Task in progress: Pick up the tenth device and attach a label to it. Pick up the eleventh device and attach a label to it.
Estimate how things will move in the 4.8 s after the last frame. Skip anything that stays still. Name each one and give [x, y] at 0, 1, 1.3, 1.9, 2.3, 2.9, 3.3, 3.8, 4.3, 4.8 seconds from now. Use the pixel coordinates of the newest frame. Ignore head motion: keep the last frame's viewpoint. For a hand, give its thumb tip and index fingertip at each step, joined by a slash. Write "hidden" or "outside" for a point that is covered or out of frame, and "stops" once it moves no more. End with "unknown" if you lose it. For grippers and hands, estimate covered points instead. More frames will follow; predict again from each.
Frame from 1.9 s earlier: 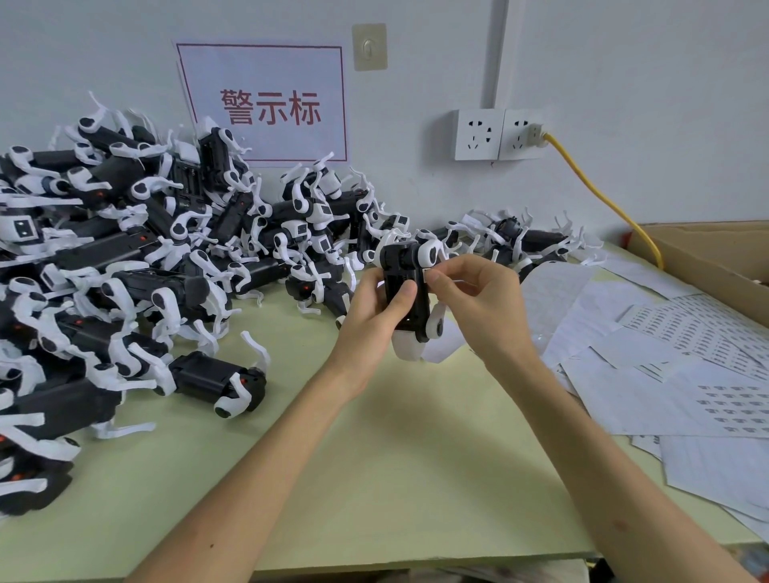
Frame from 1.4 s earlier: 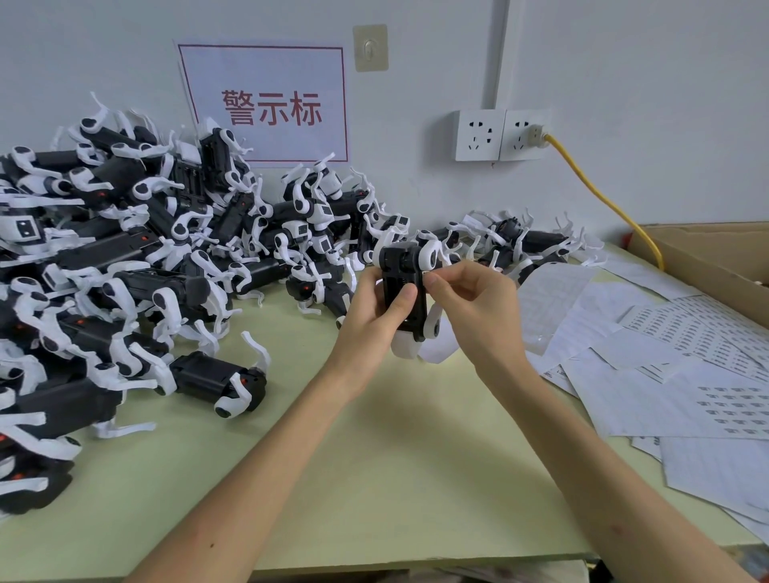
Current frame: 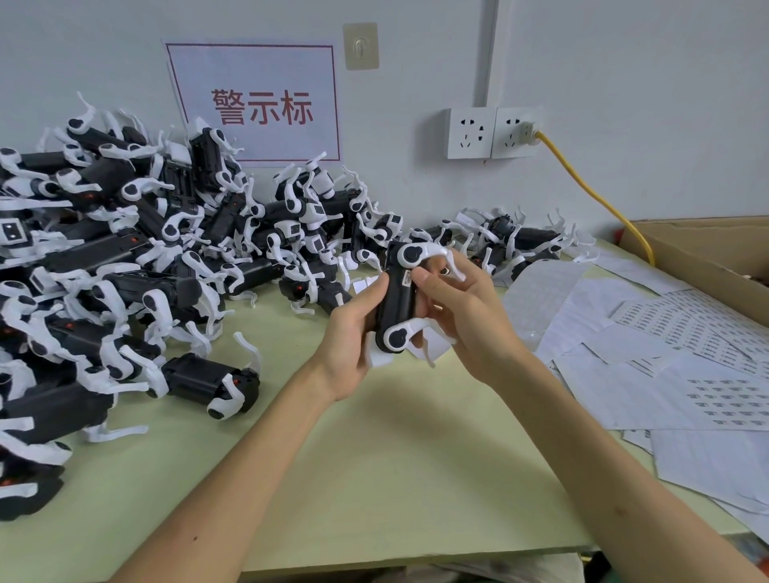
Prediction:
black and white robot dog toy: [398, 301] [411, 316] [420, 307] hidden hidden hidden hidden hidden hidden hidden
black and white robot dog toy: [333, 297] [333, 297] [333, 297] [333, 297] [344, 304] [424, 264] [436, 272] [417, 280] [409, 279] [395, 279]
left hand: [388, 271]/[431, 272] [419, 288]/[433, 314] [346, 274]/[373, 293] [313, 290]/[318, 277] [355, 304]/[364, 311] [376, 282]/[389, 294] [388, 280]/[403, 266] [393, 281]/[395, 279] [355, 263]/[394, 274] [360, 252]/[401, 261]
right hand: [411, 275]/[429, 286] [446, 312]/[419, 261] [457, 323]/[457, 320] [552, 269]/[536, 258] [460, 285]/[447, 287] [449, 272]/[429, 279] [434, 271]/[426, 268] [404, 294]/[400, 266] [384, 320]/[408, 250] [404, 289]/[401, 250]

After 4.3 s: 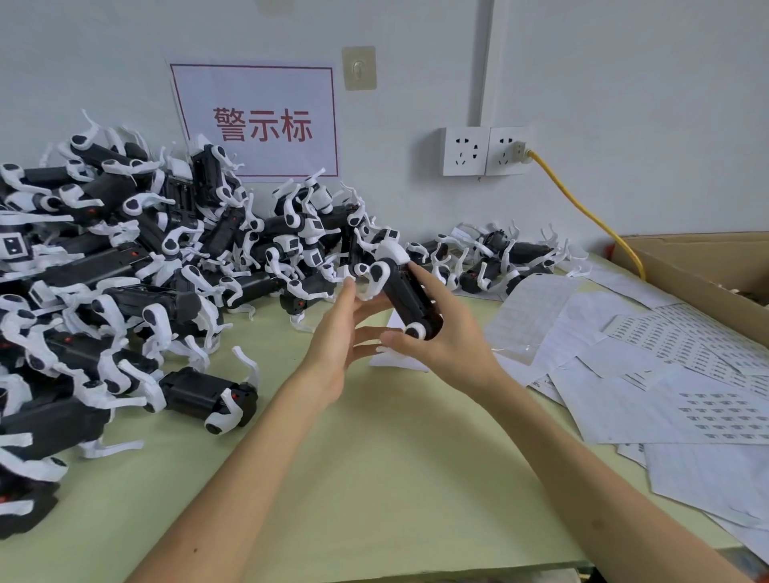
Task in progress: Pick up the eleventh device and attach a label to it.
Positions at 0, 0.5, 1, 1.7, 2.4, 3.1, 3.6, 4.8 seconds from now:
black and white robot dog toy: [407, 297] [396, 298] [429, 313] [378, 290] [332, 297] [344, 303] [359, 307] [368, 314]
white label sheet: [402, 341] [402, 341] [402, 341] [402, 341] [407, 326] [421, 296] [419, 331] [426, 351]
left hand: [353, 278]/[392, 289] [358, 268]/[398, 277] [426, 328]/[413, 301] [361, 283]/[380, 282] [338, 271]/[356, 291] [377, 289]/[383, 293] [384, 295]/[409, 275] [400, 310]/[416, 287]
right hand: [381, 335]/[406, 265] [402, 304]/[399, 265] [429, 281]/[439, 299] [394, 314]/[389, 274] [398, 359]/[414, 305] [441, 278]/[440, 272] [425, 306]/[427, 265] [418, 303]/[409, 301]

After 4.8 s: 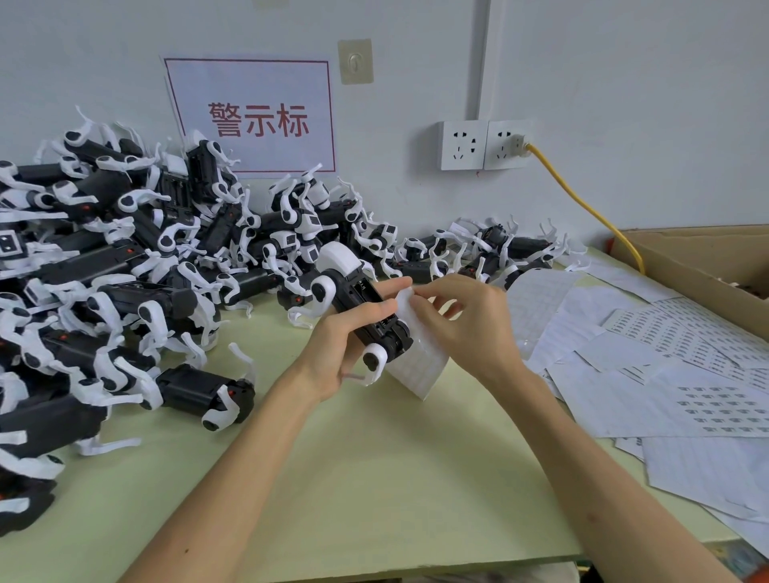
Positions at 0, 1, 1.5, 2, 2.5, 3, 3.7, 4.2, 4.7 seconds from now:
black and white robot dog toy: [364, 309] [361, 308] [364, 308] [384, 325] [371, 313] [372, 314] [355, 301] [338, 286] [437, 231]
white label sheet: [421, 345] [418, 343] [418, 341] [444, 354] [438, 349] [438, 350] [426, 330] [396, 319] [430, 354]
left hand: [397, 305]/[413, 282] [393, 303]/[409, 283] [399, 305]/[412, 280] [416, 329]/[435, 307] [402, 305]/[421, 280] [399, 306]/[425, 279] [378, 271]/[392, 257] [315, 252]/[364, 242] [381, 310]/[396, 300]
right hand: [416, 299]/[406, 296] [416, 301]/[411, 301] [428, 290]/[419, 298] [459, 269]/[449, 252] [442, 283]/[426, 253] [428, 279]/[424, 274] [447, 268]/[447, 260] [363, 331]/[397, 248] [482, 240]/[481, 240]

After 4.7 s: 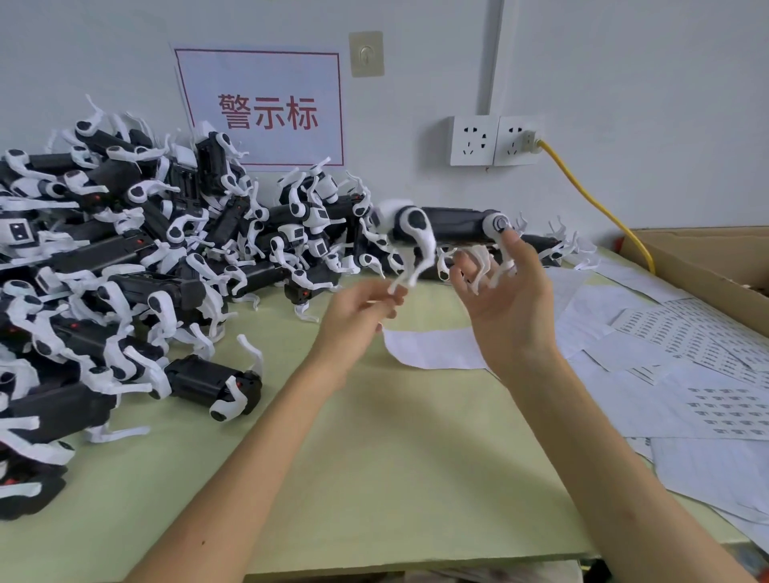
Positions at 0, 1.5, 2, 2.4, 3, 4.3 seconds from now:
black and white robot dog toy: [447, 226] [398, 293] [400, 295] stops
left hand: [389, 304]/[404, 295] [391, 273]/[418, 275] [393, 279]/[410, 274] [396, 279]/[411, 275] [395, 279]/[409, 275] [388, 269]/[432, 273]
right hand: [493, 235]/[491, 235] [417, 277]/[417, 287] [420, 273]/[418, 285] [420, 273]/[419, 286] [419, 275]/[419, 286] [415, 278]/[433, 303]

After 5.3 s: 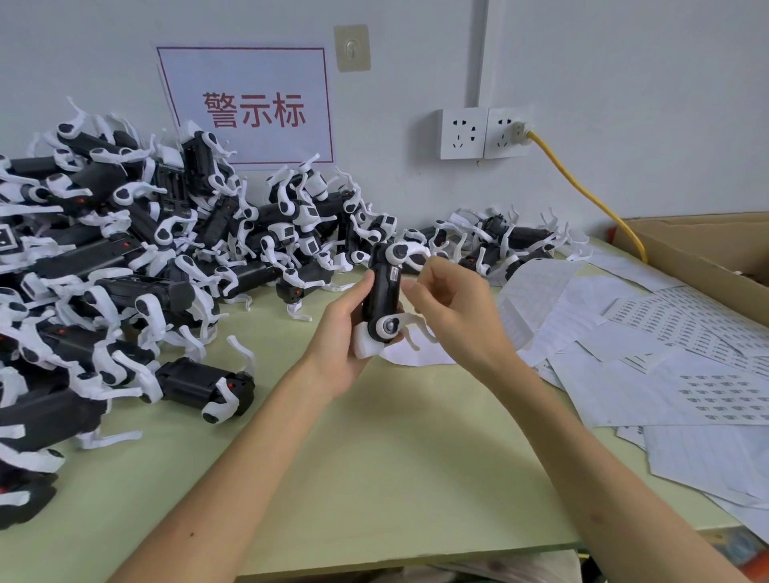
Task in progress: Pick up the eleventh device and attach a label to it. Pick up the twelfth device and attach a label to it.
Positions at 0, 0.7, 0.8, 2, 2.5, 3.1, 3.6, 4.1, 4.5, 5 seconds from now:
black and white robot dog toy: [383, 296] [404, 288] [401, 288] hidden hidden hidden hidden hidden hidden hidden
black and white robot dog toy: [204, 386] [204, 386] [204, 386] [204, 386] [202, 383] [392, 276] [398, 273] [379, 269] [394, 278] [407, 282]
left hand: [379, 270]/[410, 286] [326, 277]/[354, 292] [323, 275]/[351, 289] [356, 297]/[368, 301] unknown
right hand: [408, 284]/[431, 305] [430, 302]/[440, 289] [428, 301]/[440, 295] [429, 273]/[418, 263] [217, 398]/[234, 385] [423, 234]/[427, 264] [417, 299]/[387, 303] [395, 267]/[390, 246] [397, 263]/[400, 261] [415, 259]/[414, 265]

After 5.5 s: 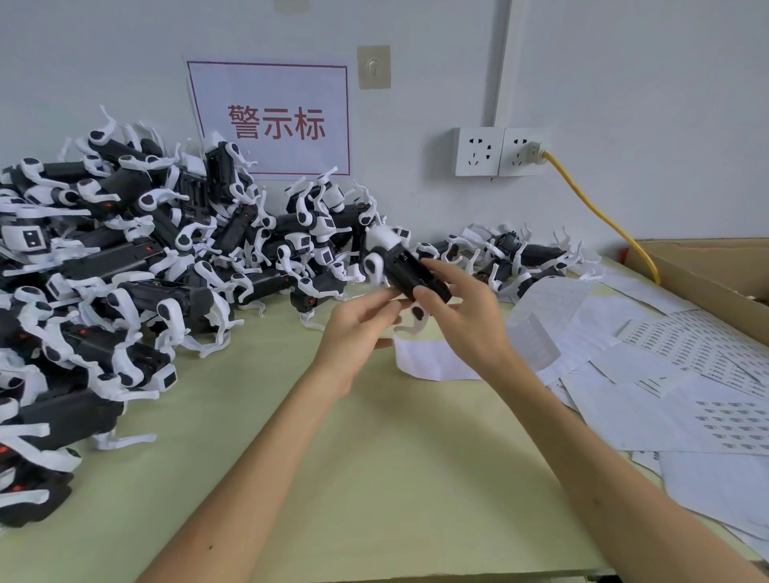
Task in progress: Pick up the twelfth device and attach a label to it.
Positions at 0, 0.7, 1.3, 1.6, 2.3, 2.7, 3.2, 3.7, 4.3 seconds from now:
black and white robot dog toy: [407, 272] [444, 268] [419, 307] [414, 317] [448, 329] stops
white label sheet: [445, 359] [386, 319] [325, 277] [385, 248] [430, 305] [399, 331] [398, 355] [396, 361] [363, 336]
left hand: [394, 306]/[408, 293] [321, 309]/[332, 301] [304, 309]/[299, 291] [337, 276]/[329, 251] [350, 273]/[368, 282] [394, 303]/[405, 292] [403, 301]/[398, 310] [405, 306]/[386, 321] [349, 303]/[355, 290]
right hand: [421, 287]/[421, 260] [470, 267]/[454, 260] [426, 297]/[431, 295] [424, 315]/[425, 303] [458, 273]/[451, 261] [411, 294]/[446, 248] [413, 296]/[414, 284] [421, 296]/[414, 294] [442, 278]/[430, 269]

